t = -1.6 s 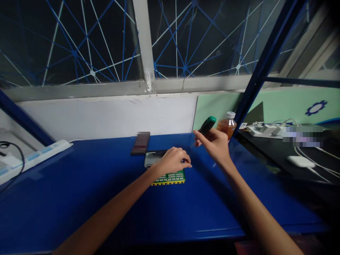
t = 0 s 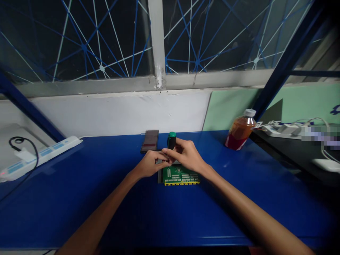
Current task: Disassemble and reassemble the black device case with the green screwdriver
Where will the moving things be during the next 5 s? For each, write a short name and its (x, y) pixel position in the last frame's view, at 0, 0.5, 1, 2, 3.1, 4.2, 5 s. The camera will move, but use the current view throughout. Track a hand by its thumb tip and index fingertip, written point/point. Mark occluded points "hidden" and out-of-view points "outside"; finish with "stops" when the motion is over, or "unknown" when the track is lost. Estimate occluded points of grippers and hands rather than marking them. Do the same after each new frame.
right hand: (165, 150)/(172, 153) (164, 150)/(171, 154) (163, 154)/(167, 157) (166, 153)/(175, 156) (167, 154)/(169, 156) (166, 157)/(168, 153) (165, 157)/(170, 157)

